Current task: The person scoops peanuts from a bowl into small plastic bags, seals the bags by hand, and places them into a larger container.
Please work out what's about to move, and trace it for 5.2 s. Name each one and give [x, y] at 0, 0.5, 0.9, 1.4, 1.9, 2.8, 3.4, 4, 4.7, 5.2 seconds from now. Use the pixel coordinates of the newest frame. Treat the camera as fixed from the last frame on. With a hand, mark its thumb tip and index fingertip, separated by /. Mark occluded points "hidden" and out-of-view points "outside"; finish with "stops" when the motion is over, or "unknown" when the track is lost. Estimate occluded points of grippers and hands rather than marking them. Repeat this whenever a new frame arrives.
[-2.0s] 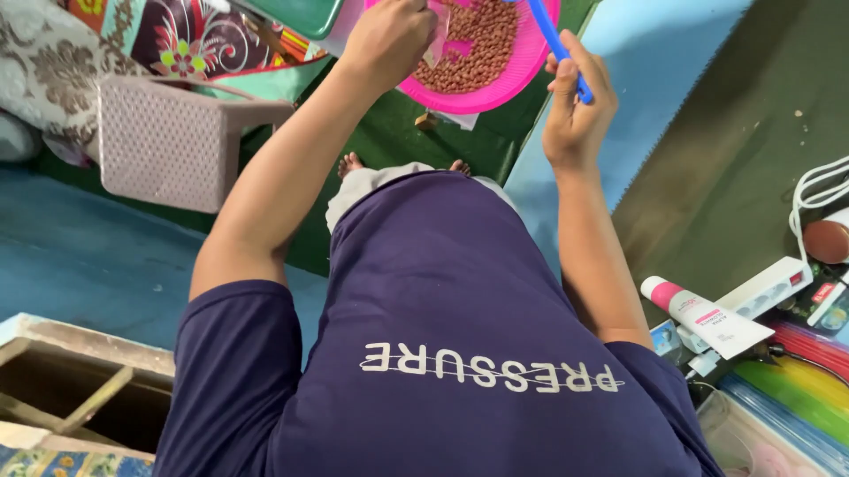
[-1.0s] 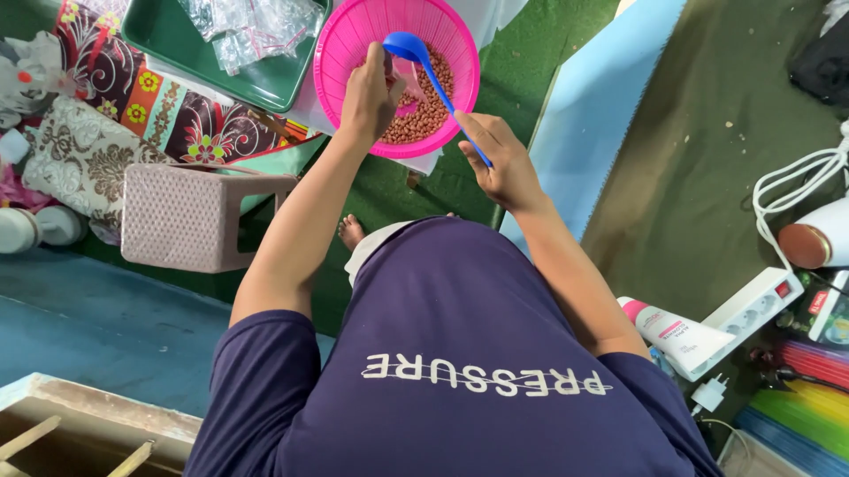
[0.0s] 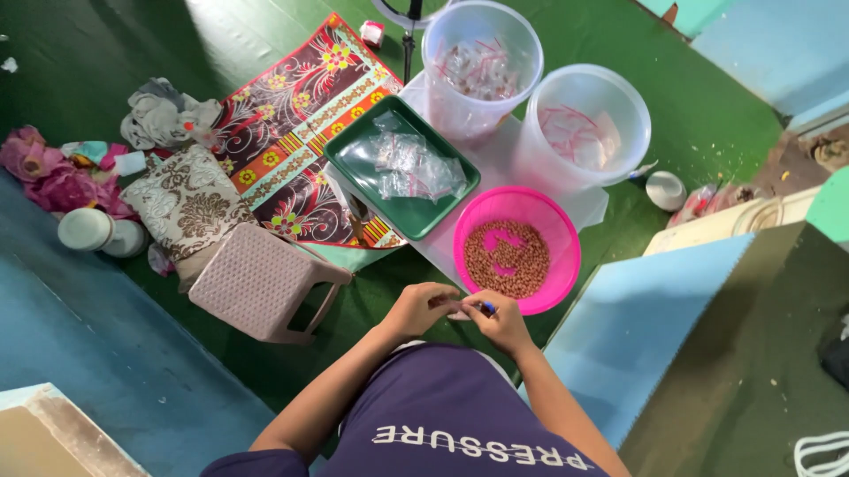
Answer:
blue plastic ladle: [487, 307] [508, 321] [514, 302] [589, 181] [557, 325] [538, 404] [526, 454] [516, 402] [457, 300] [465, 333]
small clear zip bag: [455, 307] [457, 315] [474, 272] [551, 62] [540, 99] [527, 146] hidden hidden hidden hidden
small clear zip bag: hidden hidden hidden hidden hidden hidden hidden [405, 201] [431, 293] [431, 290]
left hand: [454, 307]/[457, 296] [455, 310]/[454, 308] [442, 301]/[432, 283] [397, 312]/[394, 308] [426, 266]/[425, 260] [520, 156]/[527, 141] unknown
right hand: [460, 307]/[460, 303] [458, 311]/[462, 313] [484, 267]/[479, 270] [531, 121]/[547, 84] [479, 293]/[492, 297] outside [507, 445]/[506, 453] [487, 353]/[490, 343] [428, 296]/[439, 296] [425, 289]/[427, 289]

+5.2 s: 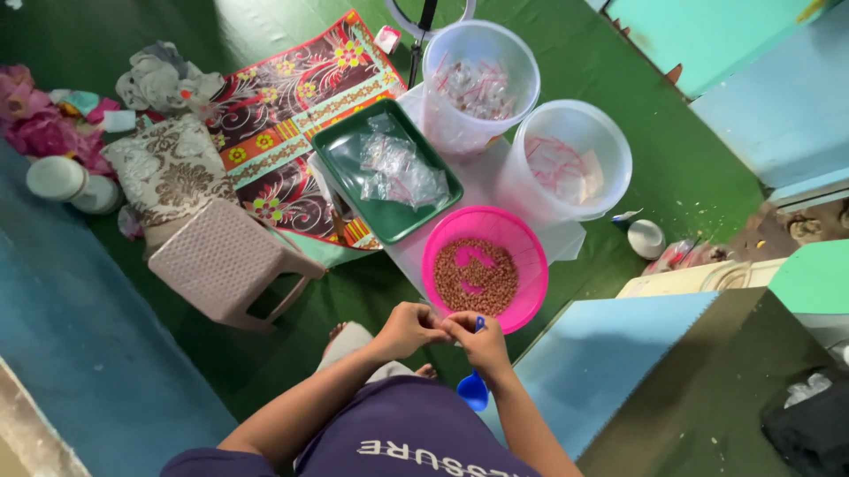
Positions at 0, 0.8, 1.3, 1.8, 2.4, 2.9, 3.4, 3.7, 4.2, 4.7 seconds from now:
blue plastic ladle: [475, 375] [463, 373] [471, 369] [467, 369] [494, 344] [514, 326] [502, 296] [492, 288] [505, 273] [473, 275]
small clear zip bag: [446, 326] [446, 328] [442, 307] [439, 319] [432, 315] [425, 307] [416, 311] [424, 296] [433, 271] [437, 265]
left hand: [447, 338]/[439, 332] [446, 327]/[437, 327] [439, 318]/[438, 312] [438, 320]/[440, 306] [424, 322]/[428, 315] [417, 311]/[418, 313] [409, 311]/[408, 309] [418, 299]/[416, 294] [433, 272]/[426, 275] [432, 264]/[424, 255]
right hand: [441, 324]/[442, 324] [447, 319]/[442, 318] [435, 316]/[438, 313] [434, 313]/[439, 310] [439, 311]/[443, 313] [530, 304]/[514, 298] [508, 317]/[508, 304] [511, 310]/[505, 300] [520, 296]/[514, 280] [491, 323]/[488, 300]

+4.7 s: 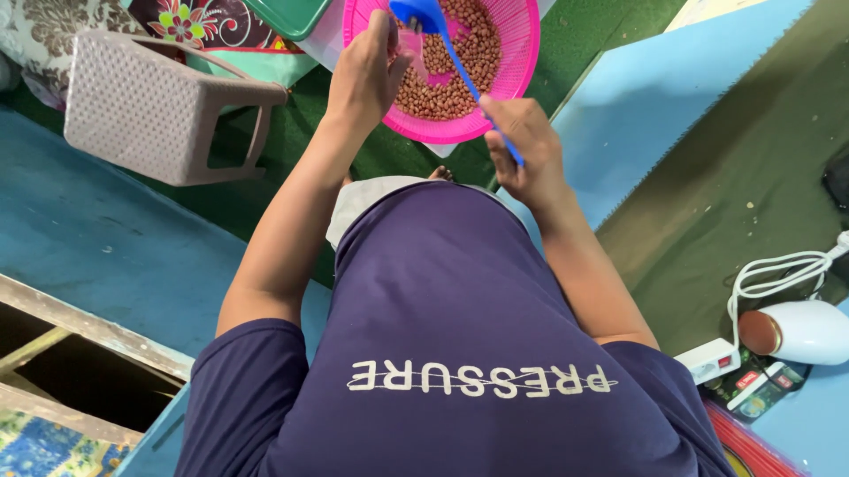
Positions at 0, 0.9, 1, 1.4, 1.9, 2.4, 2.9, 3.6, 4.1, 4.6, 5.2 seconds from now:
blue plastic ladle: [456, 66] [490, 170] [489, 166] [510, 158] [653, 89] [573, 90] [547, 291] [455, 152] [482, 181] [456, 194] [429, 132]
small clear zip bag: [411, 56] [444, 159] [447, 156] [440, 145] outside hidden hidden hidden hidden hidden hidden
small clear zip bag: hidden hidden hidden hidden hidden hidden outside [426, 152] [419, 159] [414, 133] [407, 141]
left hand: [406, 55]/[388, 45] [443, 169]/[449, 153] [439, 161]/[448, 145] [432, 150]/[437, 144] [411, 125]/[402, 93] [376, 135]/[376, 126] outside [425, 167]/[426, 145] [402, 162]/[399, 150] [416, 147]/[418, 135] [399, 158]/[405, 154]
right hand: [492, 136]/[484, 101] [458, 164]/[457, 157] [455, 161]/[456, 155] [445, 151]/[447, 150] [745, 35]/[723, 39] [497, 20]/outside [501, 227]/[503, 235] [423, 169]/[430, 129] [428, 154]/[429, 147] [415, 140]/[424, 141] [415, 147]/[420, 147]

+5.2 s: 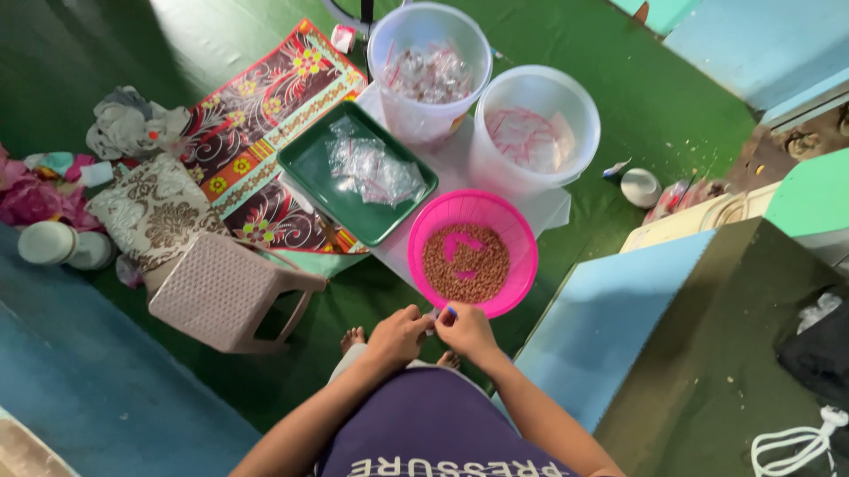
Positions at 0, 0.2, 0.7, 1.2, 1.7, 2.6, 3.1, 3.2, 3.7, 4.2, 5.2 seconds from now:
blue plastic ladle: [451, 313] [505, 350] [538, 258] [470, 248] [516, 258] [538, 274] [497, 300] [497, 304] [508, 289] [602, 141] outside
small clear zip bag: [432, 319] [436, 330] [413, 311] [406, 314] [451, 269] [460, 255] [469, 298] [470, 294] [473, 296] hidden hidden
left hand: [425, 333]/[429, 330] [422, 337]/[427, 332] [403, 312]/[406, 307] [402, 319]/[402, 319] [445, 273]/[441, 273] [462, 268]/[459, 262] [464, 306]/[466, 292] [464, 305]/[468, 289] [471, 303]/[468, 285] [419, 304]/[416, 296] [426, 201]/[430, 188]
right hand: [439, 324]/[442, 325] [441, 329]/[447, 326] [569, 263]/[552, 259] [483, 268]/[479, 257] [543, 284]/[537, 273] [538, 290]/[525, 281] [467, 308]/[469, 300] [469, 303]/[471, 299] [489, 285]/[488, 289] [571, 105]/[578, 90] [512, 430]/[515, 443]

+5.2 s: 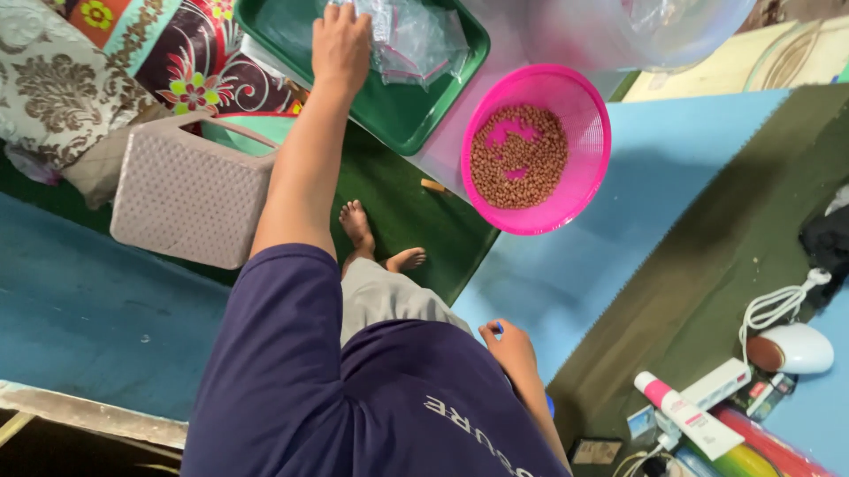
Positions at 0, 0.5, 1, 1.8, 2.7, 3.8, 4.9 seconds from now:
blue plastic ladle: [531, 378] [499, 289] [420, 233] [439, 215] [438, 250] [456, 113] [441, 136]
small clear zip bag: [361, 16] [338, 25] [391, 247] [401, 211] [390, 195] [331, 186] [344, 149]
left hand: [358, 42]/[362, 19] [349, 33]/[346, 40] [382, 239]/[376, 229] [383, 214]/[391, 205] [397, 208]/[386, 215] [320, 198]/[316, 200] [342, 148]/[339, 145]
right hand: [484, 327]/[486, 334] [477, 286]/[475, 288] [387, 247]/[387, 233] [403, 215]/[398, 185] [395, 202]/[396, 201] [502, 125]/[477, 115] [474, 177]/[463, 152]

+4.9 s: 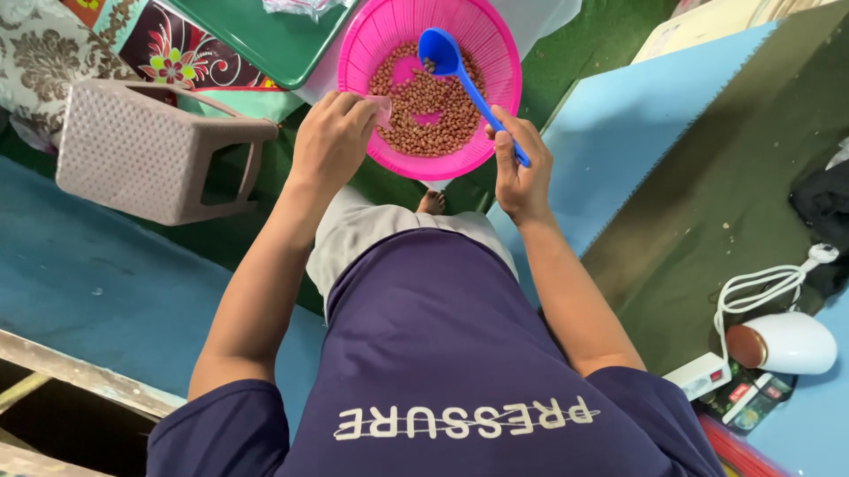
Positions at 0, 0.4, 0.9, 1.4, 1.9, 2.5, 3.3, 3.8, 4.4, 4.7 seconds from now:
blue plastic ladle: [471, 90] [438, 104] [457, 143] [454, 168] [468, 171] [779, 10] [527, 299] [520, 266] [467, 212] [471, 211]
small clear zip bag: [378, 113] [381, 93] [395, 106] [413, 169] [404, 168] hidden hidden hidden hidden hidden
small clear zip bag: hidden hidden hidden hidden hidden hidden outside outside [416, 174] [419, 166]
left hand: [376, 111]/[374, 109] [373, 101]/[360, 88] [392, 115]/[391, 97] [409, 171]/[414, 161] [398, 170]/[399, 162] [355, 157]/[357, 149] [347, 11]/outside [329, 10]/[328, 25] [418, 180]/[414, 178] [419, 175]/[414, 174]
right hand: [504, 131]/[493, 107] [476, 167]/[467, 135] [470, 212]/[471, 177] [417, 166]/[418, 159] [403, 170]/[401, 167] outside [481, 247]/[481, 252] [471, 223]/[471, 226] [413, 179]/[419, 171] [421, 170]/[423, 170]

